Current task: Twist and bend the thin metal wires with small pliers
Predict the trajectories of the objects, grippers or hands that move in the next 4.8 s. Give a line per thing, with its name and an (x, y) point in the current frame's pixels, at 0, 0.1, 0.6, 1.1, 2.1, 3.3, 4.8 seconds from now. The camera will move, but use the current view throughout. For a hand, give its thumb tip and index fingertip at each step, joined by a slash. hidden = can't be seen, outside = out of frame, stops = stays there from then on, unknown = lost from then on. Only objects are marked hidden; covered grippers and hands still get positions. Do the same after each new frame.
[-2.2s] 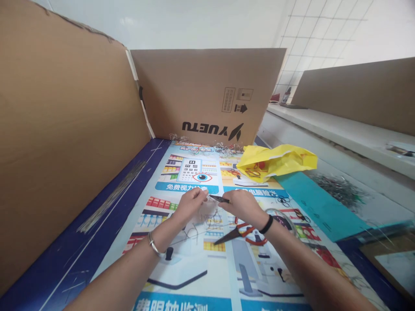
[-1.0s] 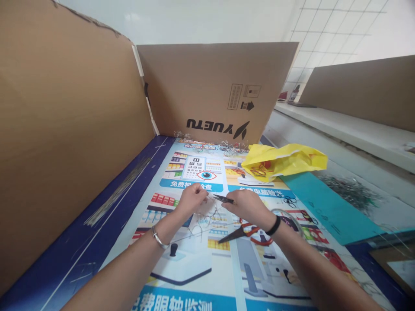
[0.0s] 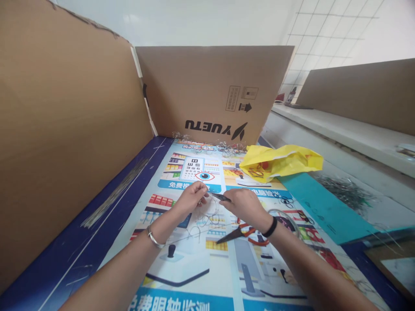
small needle-nose pliers: (223, 198) (223, 198) (223, 200) (224, 197) (222, 204) (232, 206) (225, 203)
left hand: (208, 190)/(207, 192) (209, 190)/(208, 195) (210, 193)/(206, 196) (209, 187)/(207, 197) (210, 193)/(205, 196) (206, 198)/(206, 201) (209, 196)/(209, 200)
right hand: (222, 202)/(230, 204) (223, 201)/(230, 204) (223, 203)/(229, 206) (222, 201)/(228, 205) (228, 205)/(230, 209) (236, 210)/(241, 212) (232, 206)/(234, 209)

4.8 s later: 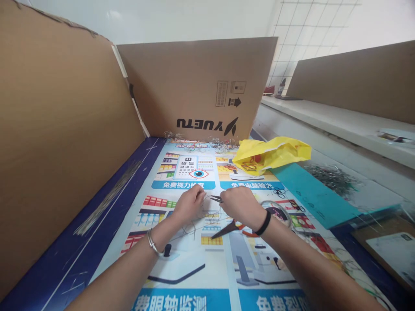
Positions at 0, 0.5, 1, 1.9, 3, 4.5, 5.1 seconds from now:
small needle-nose pliers: (219, 199) (217, 199) (222, 196) (225, 195) (225, 196) (223, 189) (218, 190)
left hand: (203, 193)/(203, 197) (205, 196)/(205, 199) (204, 202)/(207, 196) (208, 195)/(208, 200) (206, 194)/(207, 197) (203, 194)/(205, 197) (201, 193)/(202, 196)
right hand: (225, 201)/(227, 204) (220, 202)/(224, 202) (226, 198)/(229, 200) (227, 200)/(230, 200) (226, 200)/(230, 202) (220, 196)/(226, 196) (213, 196)/(215, 197)

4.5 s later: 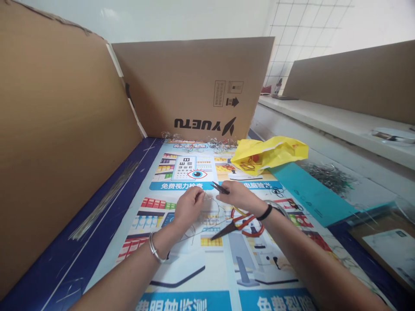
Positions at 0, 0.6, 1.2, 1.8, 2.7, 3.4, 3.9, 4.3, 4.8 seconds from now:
right hand: (219, 197)/(225, 197) (212, 196)/(214, 197) (214, 198)/(216, 200) (215, 198)/(216, 199) (214, 198)/(213, 199) (214, 199)/(216, 199) (213, 200)/(215, 201) (213, 199)/(215, 201) (212, 199)/(210, 197)

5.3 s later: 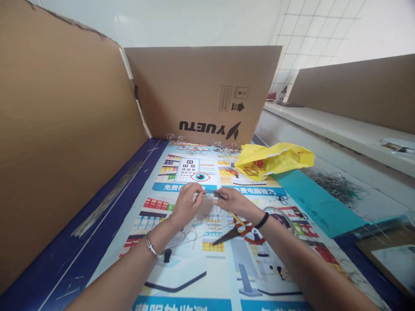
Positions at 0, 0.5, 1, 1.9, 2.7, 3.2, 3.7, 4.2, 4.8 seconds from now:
right hand: (214, 200)/(216, 200) (217, 192)/(215, 192) (219, 198)/(225, 195) (223, 198)/(225, 199) stops

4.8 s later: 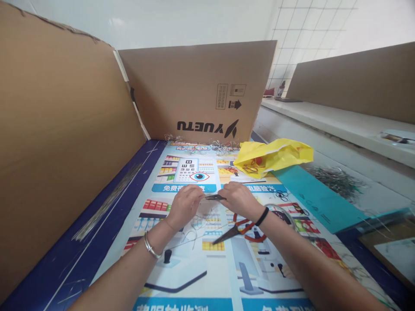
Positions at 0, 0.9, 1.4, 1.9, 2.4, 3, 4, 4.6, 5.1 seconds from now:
thin bent wire piece: (205, 206) (203, 202) (204, 200) (202, 201) (203, 205) (204, 205) (198, 199) stops
left hand: (200, 197)/(205, 197) (199, 191)/(203, 192) (198, 189)/(201, 191) (199, 193)/(201, 195) (200, 195)/(201, 196) (201, 195)/(201, 196) (196, 192)/(193, 185) stops

